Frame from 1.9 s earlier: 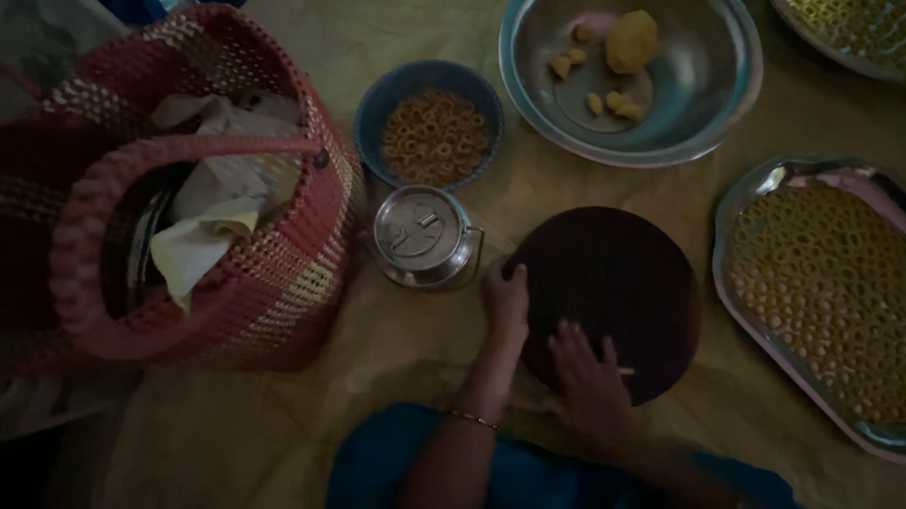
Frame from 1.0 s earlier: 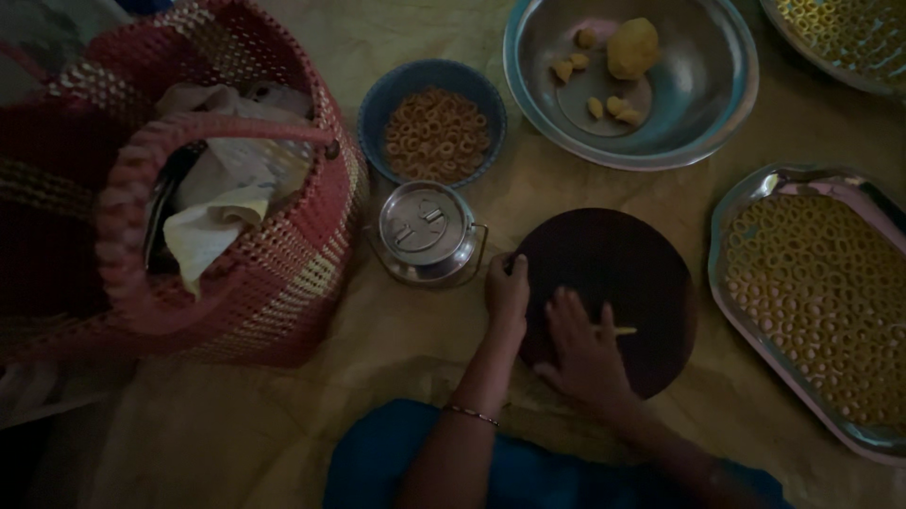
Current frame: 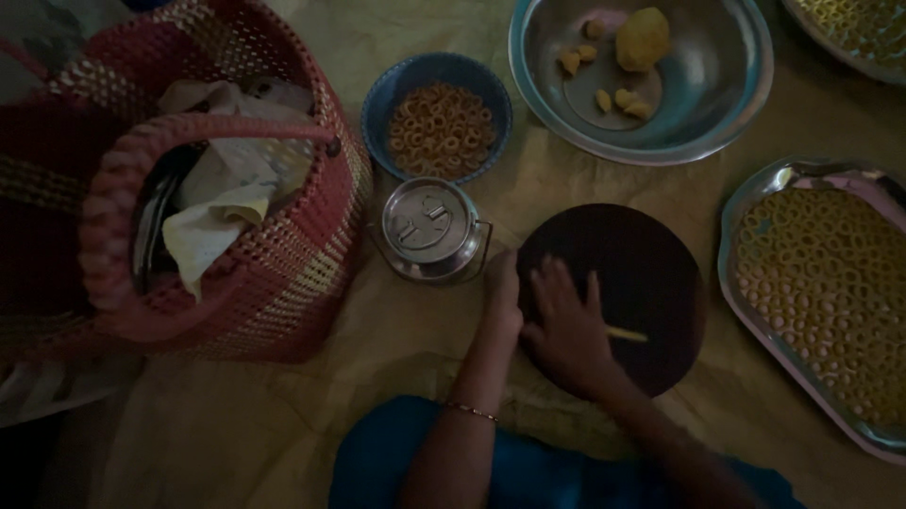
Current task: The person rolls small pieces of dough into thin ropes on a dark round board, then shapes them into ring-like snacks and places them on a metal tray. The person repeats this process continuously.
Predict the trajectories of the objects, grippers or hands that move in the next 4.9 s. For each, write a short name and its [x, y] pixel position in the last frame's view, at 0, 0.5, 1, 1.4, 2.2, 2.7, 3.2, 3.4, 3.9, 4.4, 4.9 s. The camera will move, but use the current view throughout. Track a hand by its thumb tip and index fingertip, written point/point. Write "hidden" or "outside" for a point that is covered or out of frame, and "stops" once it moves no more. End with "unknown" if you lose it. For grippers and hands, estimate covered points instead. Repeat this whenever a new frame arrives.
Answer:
thin yellow dough rope: [614, 332] [644, 308] [594, 328] [598, 286] [599, 343] [618, 271] [604, 341] [599, 296] [622, 287] [614, 308] [653, 307]
left hand: [510, 249]/[524, 250] [514, 246]/[525, 256] [520, 247]/[523, 249] [521, 248]/[521, 252] [525, 248]/[520, 253] [522, 249]/[519, 253] [517, 248]/[515, 252] [520, 248]/[517, 252] [519, 249]/[519, 251] [535, 234]/[543, 231] [525, 225]/[551, 227]
right hand: [524, 328]/[538, 275] [552, 247]/[577, 202] [563, 336]/[597, 288] [592, 259]/[618, 211] [578, 387]/[600, 326] [616, 238]/[636, 191] [572, 382]/[590, 325] [593, 292]/[613, 243] [579, 271]/[602, 219] [564, 290]/[584, 241] [551, 251]/[564, 205]

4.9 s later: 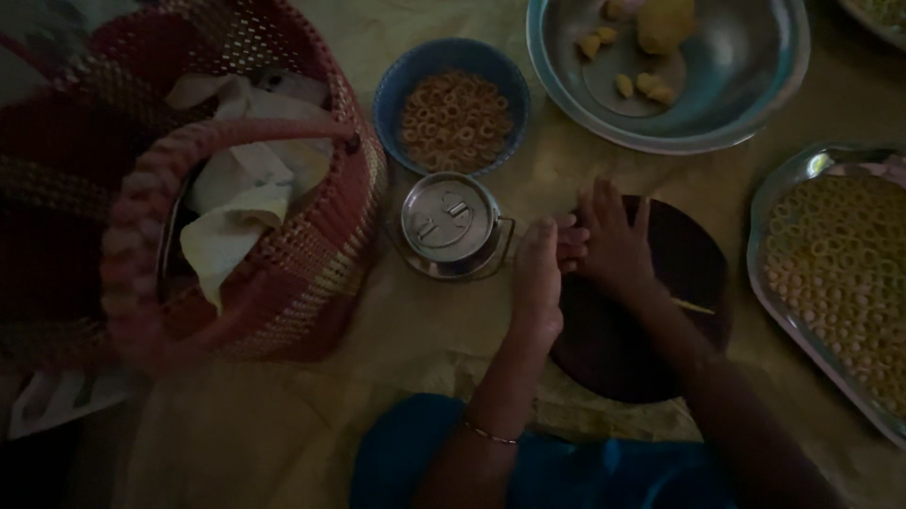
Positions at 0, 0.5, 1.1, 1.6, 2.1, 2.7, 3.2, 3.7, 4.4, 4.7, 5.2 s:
thin yellow dough rope: [677, 303] [643, 335] [643, 310] [660, 301] [634, 330] [637, 283] [632, 323] [637, 279] [634, 327] [661, 277] [636, 313]
right hand: [569, 245]/[583, 196] [547, 315]/[558, 269] [552, 278]/[563, 235] [562, 232]/[578, 187] [578, 324]/[596, 271] [627, 222]/[650, 175] [617, 330]/[643, 281] [599, 206]/[629, 162] [533, 319]/[549, 268] [558, 216]/[570, 168] [528, 310]/[539, 262]

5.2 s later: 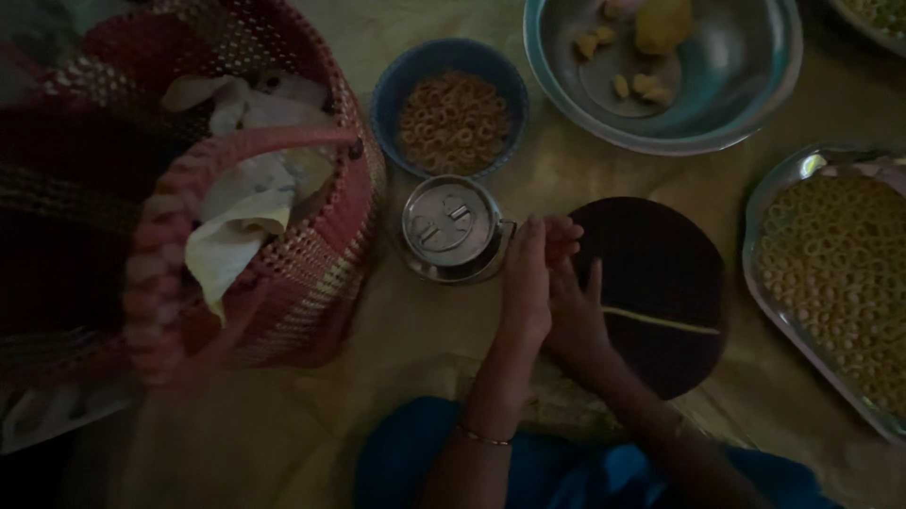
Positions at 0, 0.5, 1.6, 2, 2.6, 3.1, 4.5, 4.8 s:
thin yellow dough rope: [631, 315] [650, 283] [624, 293] [630, 312] [630, 294] [626, 323] [629, 281] [631, 289]
left hand: [533, 226]/[562, 228] [538, 226]/[569, 233] [555, 234]/[571, 239] [556, 231]/[571, 236] [561, 234]/[569, 234] [566, 236]/[574, 238] [648, 291]/[638, 277] [635, 284]/[625, 274]
right hand: [524, 314]/[535, 266] [549, 227]/[564, 175] [612, 237]/[638, 197] [596, 291]/[615, 242] [627, 246]/[650, 206] [627, 339]/[644, 288] [677, 321]/[713, 276] [641, 376]/[665, 316]

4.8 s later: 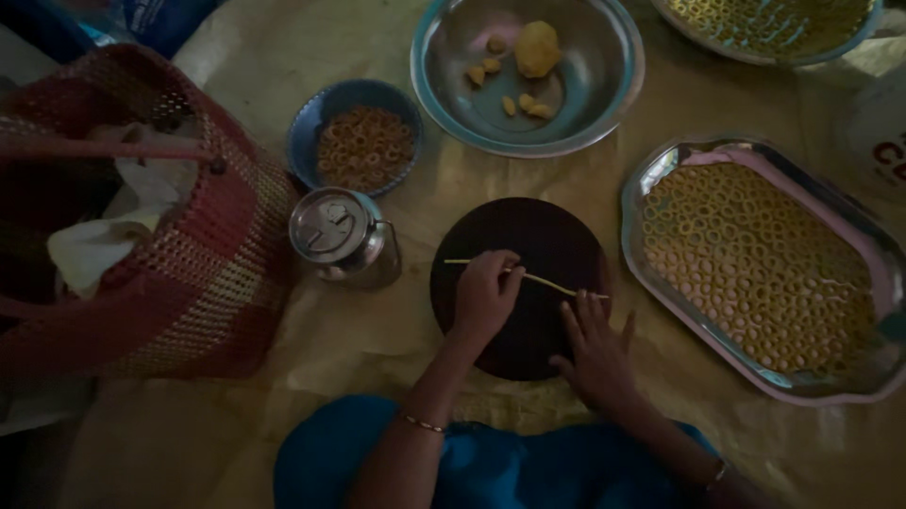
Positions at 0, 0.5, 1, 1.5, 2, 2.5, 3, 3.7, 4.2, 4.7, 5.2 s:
thin yellow dough rope: [528, 276] [526, 274] [527, 282] [527, 292] [529, 286] [524, 298] [534, 299] [538, 281] [533, 284] [532, 271] [534, 289]
left hand: [521, 268]/[514, 261] [517, 264]/[511, 256] [517, 260]/[511, 254] [515, 257]/[507, 249] [505, 251]/[499, 243] [486, 239]/[483, 235] [470, 230]/[472, 226] [462, 224]/[461, 219] [456, 224]/[451, 211] [461, 226]/[457, 213] [459, 228]/[461, 219]
right hand: [553, 357]/[567, 299] [551, 323]/[566, 275] [542, 322]/[564, 273] [542, 368]/[559, 313] [540, 304]/[564, 257] [517, 347]/[542, 298] [510, 363]/[529, 311] [490, 328]/[512, 280] [457, 348]/[463, 302] [457, 320]/[469, 270] [441, 361]/[450, 309]

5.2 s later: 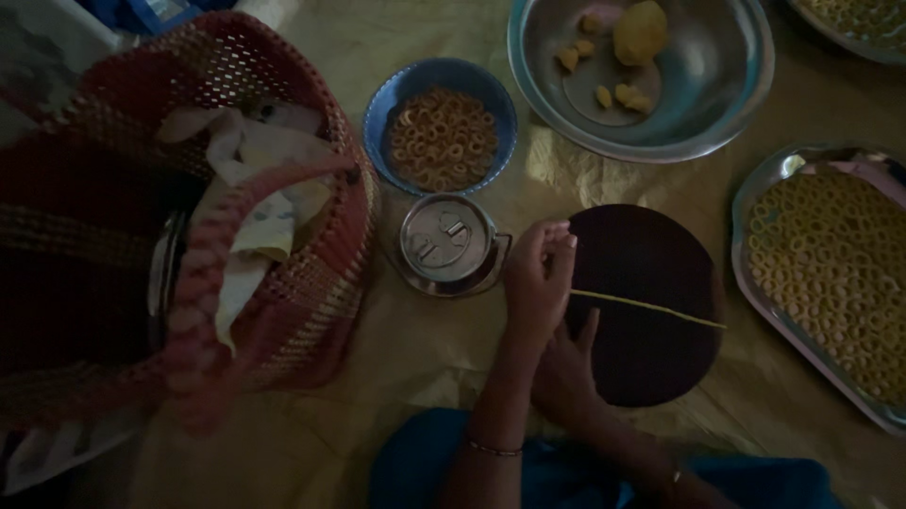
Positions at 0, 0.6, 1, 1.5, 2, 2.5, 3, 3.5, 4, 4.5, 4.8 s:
thin yellow dough rope: [626, 301] [631, 298] [638, 306] [626, 303] [634, 300] [636, 302] [637, 303] [650, 305] [645, 301] [637, 304] [630, 299]
left hand: [569, 237]/[566, 227] [581, 240]/[578, 230] [605, 261]/[596, 263] [643, 287]/[633, 278] [652, 287]/[644, 278] [653, 290]/[646, 279] [655, 291]/[648, 280] [656, 288]/[648, 279] [652, 285]/[644, 275] [644, 271]/[639, 267] [649, 271]/[642, 265]
right hand: [512, 369]/[522, 313] [514, 364]/[521, 319] [592, 366]/[593, 353] [717, 336]/[724, 325] [712, 330]/[722, 327] [710, 329]/[717, 322] [700, 337]/[717, 314] [723, 353]/[741, 328] [674, 350]/[714, 305] [653, 358]/[693, 311] [652, 358]/[681, 309]

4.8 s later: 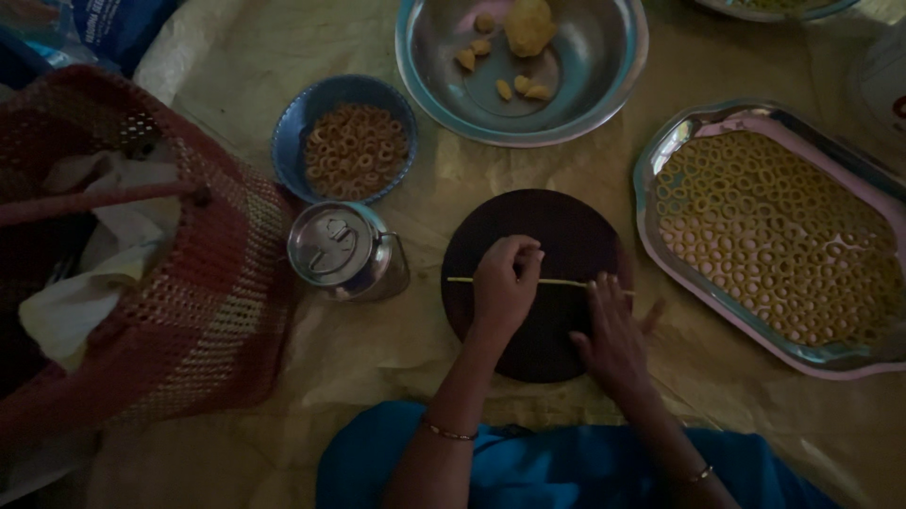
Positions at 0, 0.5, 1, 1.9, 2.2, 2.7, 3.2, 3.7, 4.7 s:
thin yellow dough rope: [541, 280] [541, 280] [543, 278] [545, 282] [540, 282] [520, 281] [518, 282] [517, 282] [510, 281]
left hand: [539, 250]/[535, 245] [536, 249]/[531, 246] [572, 275]/[561, 273] [605, 286]/[601, 276] [602, 286]/[590, 286] [589, 275]/[588, 270] [590, 278]/[592, 273] [587, 281]/[589, 283] [580, 272]/[578, 257]
right hand: [576, 335]/[595, 284] [553, 327]/[581, 273] [638, 296]/[641, 282] [651, 283]/[655, 276] [647, 280]/[653, 271] [604, 285]/[614, 269] [603, 282]/[626, 263] [610, 285]/[608, 261] [609, 286]/[617, 262]

